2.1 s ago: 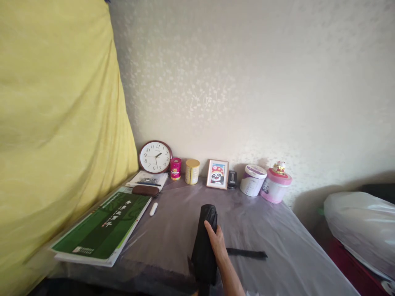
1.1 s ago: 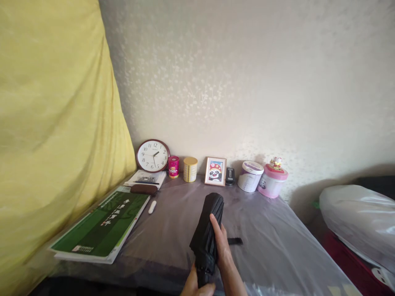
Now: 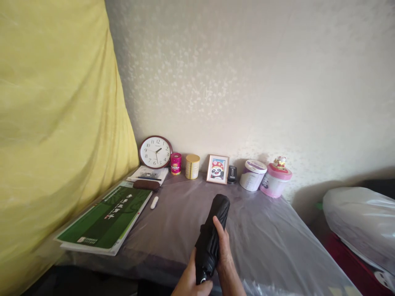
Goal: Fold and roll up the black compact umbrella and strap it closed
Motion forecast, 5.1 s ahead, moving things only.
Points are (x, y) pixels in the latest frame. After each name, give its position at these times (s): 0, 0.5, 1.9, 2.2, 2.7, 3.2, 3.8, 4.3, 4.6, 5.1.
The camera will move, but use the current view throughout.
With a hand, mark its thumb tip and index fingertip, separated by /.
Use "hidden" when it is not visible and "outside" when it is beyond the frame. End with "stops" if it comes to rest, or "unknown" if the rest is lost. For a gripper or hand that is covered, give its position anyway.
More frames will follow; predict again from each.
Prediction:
black compact umbrella: (212, 235) (211, 236) (211, 235) (210, 234) (208, 235) (204, 235) stops
left hand: (209, 282)/(204, 246) (210, 285)/(209, 250) (196, 287)/(197, 238) (196, 286)/(197, 238) (206, 258)/(193, 231) (196, 261)/(199, 235) (195, 262)/(204, 242) (193, 267)/(195, 240) (189, 276)/(192, 241) (179, 278)/(192, 243)
right hand: (215, 218)/(209, 220) (216, 220)/(208, 223) (210, 222)/(210, 221) (208, 223)/(209, 221) (209, 225)/(209, 222) (207, 233)/(204, 224) (209, 235)/(207, 238) (202, 225)/(201, 226) (206, 224)/(201, 222) (212, 235)/(207, 231)

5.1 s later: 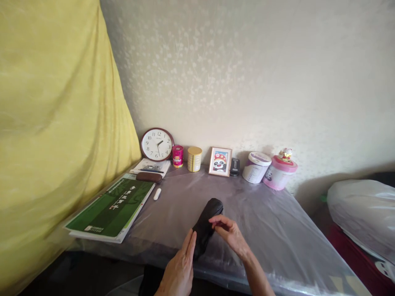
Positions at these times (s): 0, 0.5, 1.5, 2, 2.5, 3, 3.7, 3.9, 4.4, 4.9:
black compact umbrella: (204, 227) (197, 225) (214, 217) (210, 217) (208, 215) (217, 228) (219, 232) stops
left hand: (182, 265)/(195, 233) (178, 245)/(177, 223) (192, 235)/(191, 215) (189, 240)/(185, 242) (196, 244)/(193, 241) (199, 255)/(202, 230) (199, 264)/(200, 229) (198, 267)/(204, 231) (199, 269)/(205, 241) (204, 255)/(214, 234)
right hand: (215, 226)/(210, 222) (242, 230)/(239, 228) (244, 236)/(239, 234) unknown

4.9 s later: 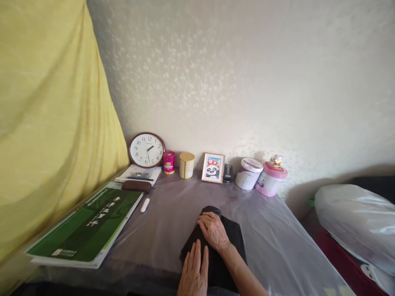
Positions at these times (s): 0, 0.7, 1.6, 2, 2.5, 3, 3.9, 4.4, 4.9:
left hand: (195, 273)/(206, 248) (190, 278)/(203, 246) (196, 289)/(201, 247) (193, 285)/(196, 252) (202, 283)/(208, 250) (191, 270)/(204, 248) (192, 291)/(201, 246) stops
right hand: (200, 221)/(197, 223) (231, 215)/(228, 212) unknown

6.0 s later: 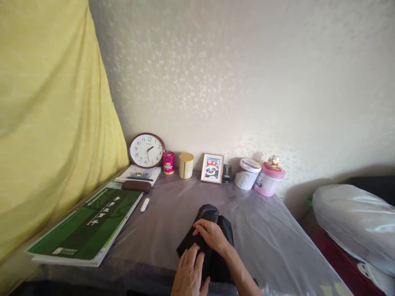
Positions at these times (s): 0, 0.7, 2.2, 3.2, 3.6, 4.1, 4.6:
left hand: (199, 276)/(204, 253) (194, 281)/(199, 244) (194, 283)/(195, 242) (193, 286)/(198, 248) (192, 286)/(191, 257) (194, 278)/(201, 246) (189, 273)/(199, 246)
right hand: (197, 225)/(192, 228) (205, 211)/(200, 209) (231, 222)/(228, 228) (209, 205)/(208, 207) (205, 211)/(204, 213) (203, 227)/(198, 226) (207, 212)/(202, 207)

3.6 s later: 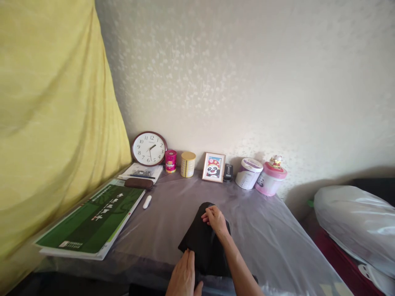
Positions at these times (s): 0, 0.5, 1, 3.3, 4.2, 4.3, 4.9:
black compact umbrella: (206, 239) (207, 238) (206, 239) (218, 242) (219, 245) (218, 244) (215, 245)
left hand: (194, 281)/(193, 253) (196, 274)/(203, 243) (191, 268)/(200, 243) (199, 280)/(201, 245) (200, 282)/(195, 246) stops
right hand: (207, 209)/(206, 211) (205, 224)/(200, 223) (209, 210)/(204, 205) (231, 234)/(228, 233) (235, 229)/(235, 228) (232, 224)/(231, 227) (208, 215)/(208, 214)

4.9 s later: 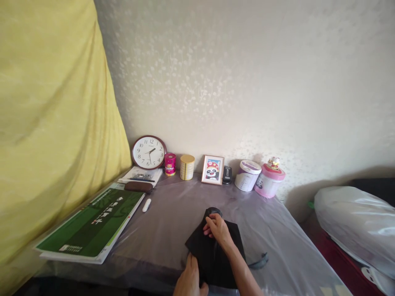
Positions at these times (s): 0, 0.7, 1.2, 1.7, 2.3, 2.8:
left hand: (200, 287)/(196, 250) (194, 275)/(207, 247) (193, 289)/(201, 247) outside/(201, 247) (197, 290)/(202, 246) (197, 295)/(202, 247)
right hand: (207, 217)/(207, 216) (201, 232)/(198, 236) (206, 211)/(202, 214) (246, 228)/(243, 229) (233, 232)/(231, 234) (211, 216)/(210, 218)

